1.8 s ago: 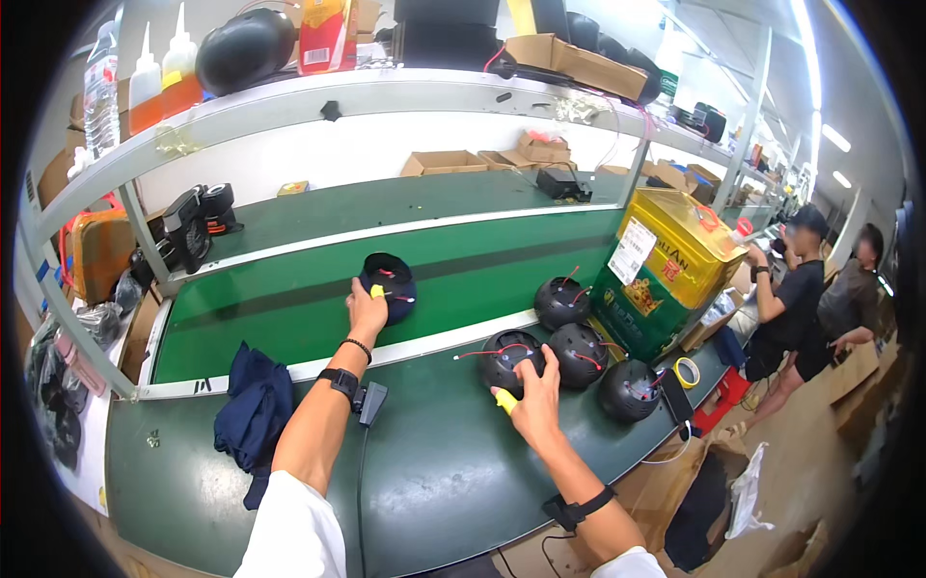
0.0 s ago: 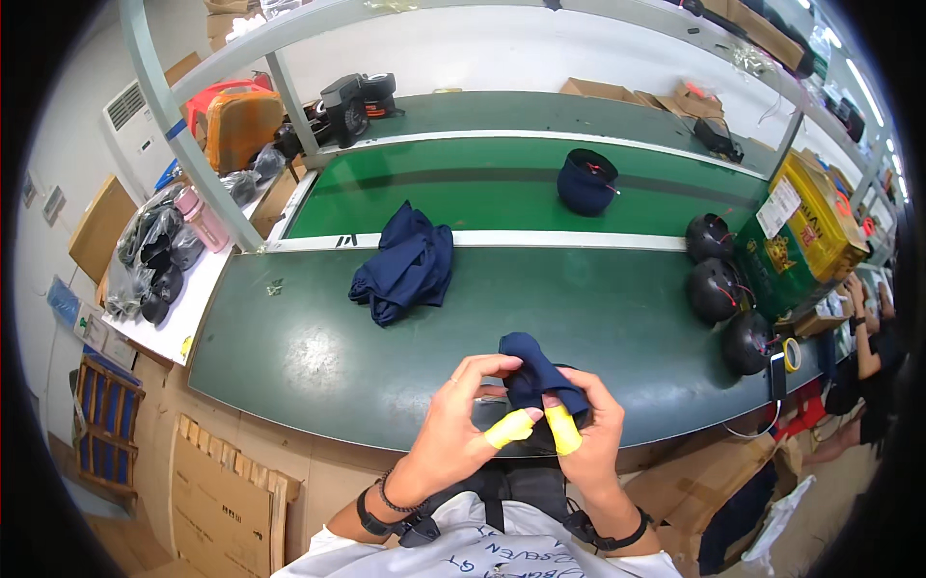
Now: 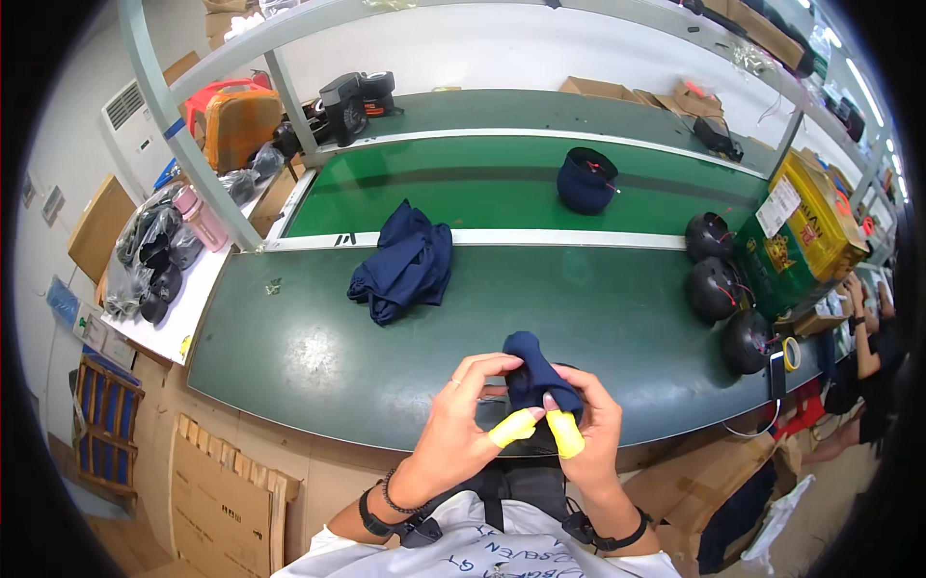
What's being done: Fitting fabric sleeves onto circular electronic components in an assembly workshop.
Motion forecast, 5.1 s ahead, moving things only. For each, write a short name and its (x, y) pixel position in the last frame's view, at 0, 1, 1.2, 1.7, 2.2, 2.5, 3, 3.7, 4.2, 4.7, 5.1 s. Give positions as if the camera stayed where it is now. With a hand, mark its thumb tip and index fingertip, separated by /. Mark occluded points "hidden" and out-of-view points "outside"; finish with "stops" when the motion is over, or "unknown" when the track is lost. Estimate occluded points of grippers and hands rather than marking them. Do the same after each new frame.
black round plastic shell with wires: (509, 416) (509, 416) (509, 416) (509, 416) (509, 416) (509, 416) (552, 414) (536, 444) stops
navy fabric sleeve: (537, 374) (556, 373) (554, 397) (566, 463) (545, 476) (524, 481) (544, 481) (522, 508) (530, 504) stops
left hand: (535, 413)/(522, 358) (524, 384)/(521, 352) (514, 386)/(521, 365) (503, 394)/(532, 408) (488, 395)/(515, 421) (465, 505)/(473, 500) (517, 470)/(525, 462) (447, 534)/(470, 526) (468, 498)/(491, 488) (482, 484)/(493, 469) (475, 488)/(488, 475)
right hand: (540, 399)/(550, 369) (589, 398)/(592, 386) (602, 401)/(596, 388) (656, 417)/(604, 416) (621, 442)/(564, 457) (567, 509)/(568, 498) (562, 479)/(561, 466) (576, 540)/(567, 529) (570, 507)/(564, 492) (573, 500)/(576, 480) (583, 511)/(577, 497)

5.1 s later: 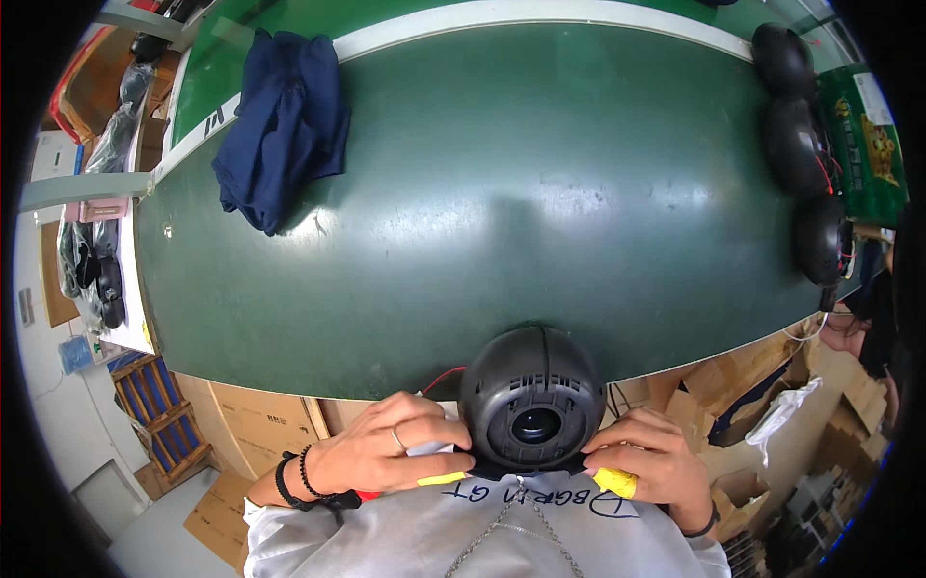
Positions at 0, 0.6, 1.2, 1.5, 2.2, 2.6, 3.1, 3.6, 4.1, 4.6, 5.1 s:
black round plastic shell with wires: (532, 400) (537, 370) (532, 378) (533, 370) (535, 371) (533, 381) (534, 389) (537, 379) (538, 362) (541, 368) (537, 371)
navy fabric sleeve: (527, 473) (538, 454) (527, 474) (528, 467) (525, 462) (531, 455) (541, 461) (537, 447) (534, 426) stops
left hand: (454, 466)/(466, 458) (487, 458)/(494, 453) (483, 451)/(483, 449) (480, 451)/(480, 446) (449, 476)/(470, 470) (452, 449)/(475, 443) (479, 458)/(472, 446) (483, 437)/(463, 413) (463, 371)/(448, 366) (463, 368)/(453, 368) (467, 372)/(461, 366)
right hand: (594, 475)/(588, 464) (581, 464)/(586, 454) (577, 454)/(580, 447) (577, 463)/(584, 454) (592, 471)/(583, 462) (587, 453)/(595, 437) (588, 460)/(600, 443) (593, 432)/(624, 414) (601, 388)/(631, 380) (601, 392)/(620, 386) (601, 377)/(614, 373)

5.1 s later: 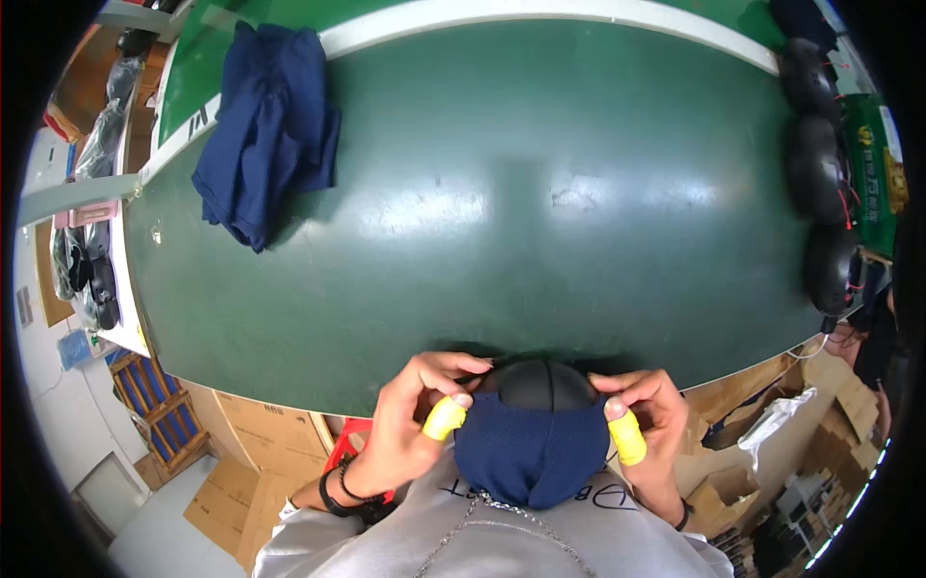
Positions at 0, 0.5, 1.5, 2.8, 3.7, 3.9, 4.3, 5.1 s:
black round plastic shell with wires: (538, 400) (536, 389) (505, 520) (500, 490) (513, 504) (513, 507) (502, 542) (505, 526)
navy fabric sleeve: (531, 454) (531, 420) outside outside (481, 573) (485, 570) outside (481, 566)
left hand: (466, 399)/(460, 393) (460, 477)/(502, 411) (404, 507)/(469, 374) (463, 507)/(510, 392) (488, 441)/(511, 383) (489, 444)/(510, 376) (495, 493)/(502, 394) (491, 428)/(502, 380)
right hand: (602, 405)/(615, 400) (602, 414)/(557, 417) (595, 527)/(592, 385) (558, 510)/(553, 391) (606, 437)/(556, 364) (615, 440)/(563, 362) (602, 501)/(564, 370) (576, 440)/(556, 382)

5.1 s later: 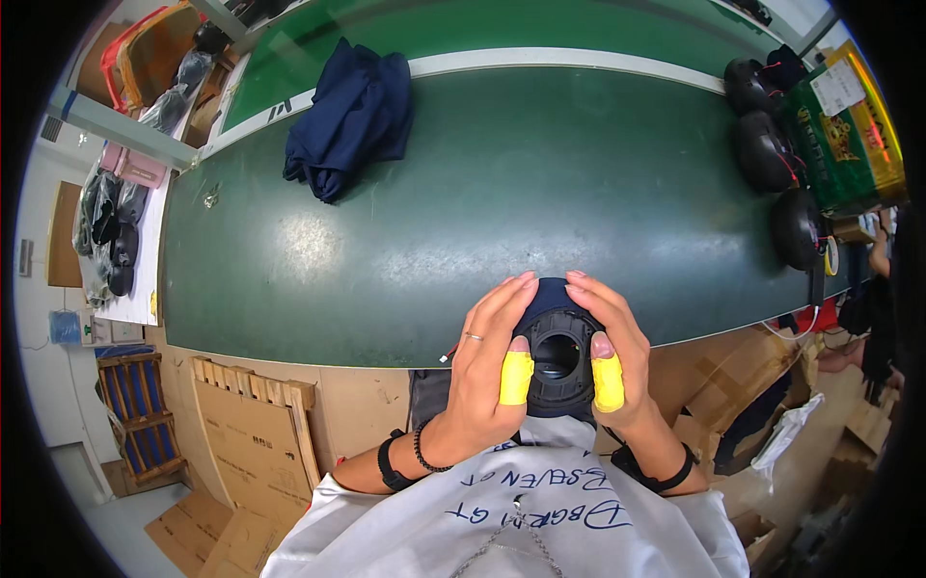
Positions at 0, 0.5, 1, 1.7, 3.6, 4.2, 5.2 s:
black round plastic shell with wires: (556, 353) (563, 431) (723, 263) (664, 82) outside stops
navy fabric sleeve: (553, 299) (565, 357) (604, 289) (642, 120) outside stops
black round plastic shell with wires: (764, 150) (764, 150) (764, 150) (764, 150) (554, 283) (557, 295) (557, 295)
navy fabric sleeve: hidden hidden hidden hidden hidden (297, 73) (617, 286)
left hand: (522, 341)/(532, 284) (532, 344)/(521, 275) (528, 317)/(496, 271) (531, 174)/(505, 132) (484, 233)/(452, 167) (256, 93)/(247, 96) (558, 325)/(585, 254)
right hand: (600, 333)/(575, 290) (586, 345)/(609, 274) (597, 326)/(638, 292) (647, 124)/(650, 141) (631, 259)/(606, 232) (707, 253)/(698, 211) (687, 288)/(692, 241)

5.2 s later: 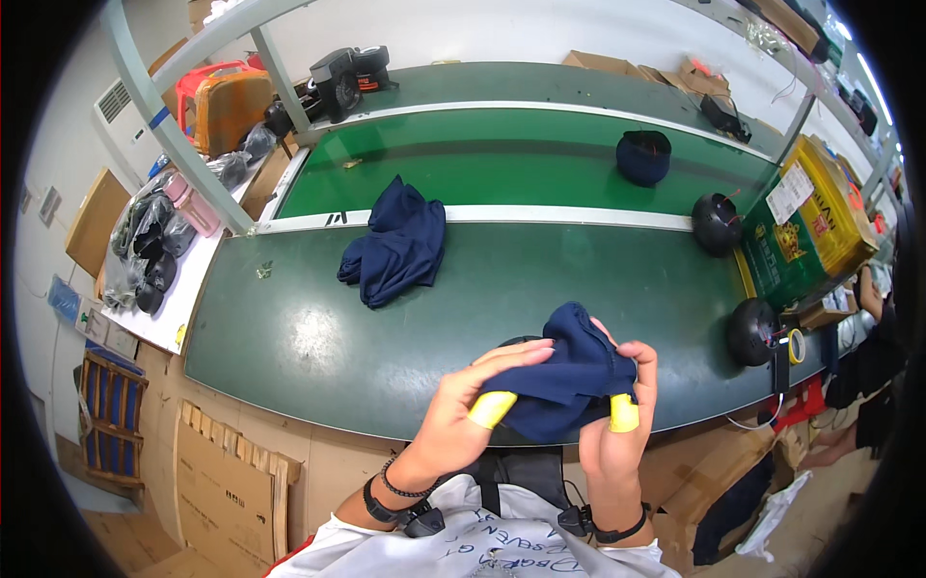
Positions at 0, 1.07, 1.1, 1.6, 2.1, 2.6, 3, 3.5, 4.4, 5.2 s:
black round plastic shell with wires: (517, 350) (517, 350) (517, 350) (517, 350) (517, 350) (517, 350) (528, 374) (514, 413) (514, 423) (512, 393)
navy fabric sleeve: (564, 376) (537, 475) (536, 471) (494, 474) (509, 507) (519, 511) (541, 446) (510, 499) (504, 496) (511, 491)
left hand: (525, 393)/(546, 357) (481, 421)/(520, 421) (486, 422)/(525, 420) (465, 428)/(484, 442) (473, 505)/(465, 500) (483, 511)/(495, 501) (502, 434)/(501, 423) (487, 484)/(488, 474) (449, 504)/(460, 492) (452, 488)/(463, 475)
right hand: (612, 377)/(620, 349) (618, 440)/(584, 445) (612, 443)/(579, 448) (548, 506)/(523, 483) (557, 532)/(549, 515) (591, 512)/(572, 494) (569, 437)/(575, 427) (539, 501)/(541, 490) (545, 506)/(543, 495) (562, 503)/(559, 486)

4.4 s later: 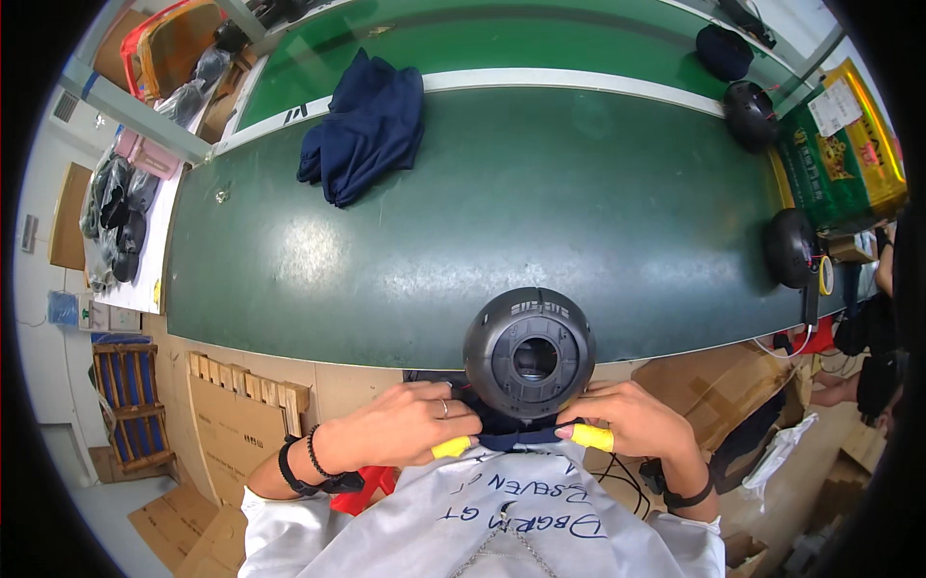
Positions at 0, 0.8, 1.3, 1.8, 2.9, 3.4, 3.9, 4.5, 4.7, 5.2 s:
black round plastic shell with wires: (530, 353) (525, 309) (514, 348) (495, 367) (522, 311) (535, 278) (538, 239) (550, 222) (546, 221) (552, 228)
navy fabric sleeve: (518, 432) (527, 433) (526, 432) (520, 427) (535, 433) (540, 413) (541, 380) (539, 362) stops
left hand: (453, 446)/(465, 430) (454, 432)/(466, 415) (449, 427)/(471, 414) (458, 406)/(464, 396) (475, 433)/(478, 411) (479, 402)/(476, 378) (485, 360)/(471, 343) (490, 313)/(483, 301) (492, 312)/(483, 302) (494, 322)/(496, 303)
right hand: (566, 445)/(563, 430) (587, 445)/(585, 424) (567, 444)/(578, 421) (580, 420)/(587, 402) (582, 446)/(593, 422) (593, 414)/(609, 393) (596, 371)/(621, 363) (603, 369)/(620, 359) (599, 360)/(617, 354) (591, 369)/(599, 356)

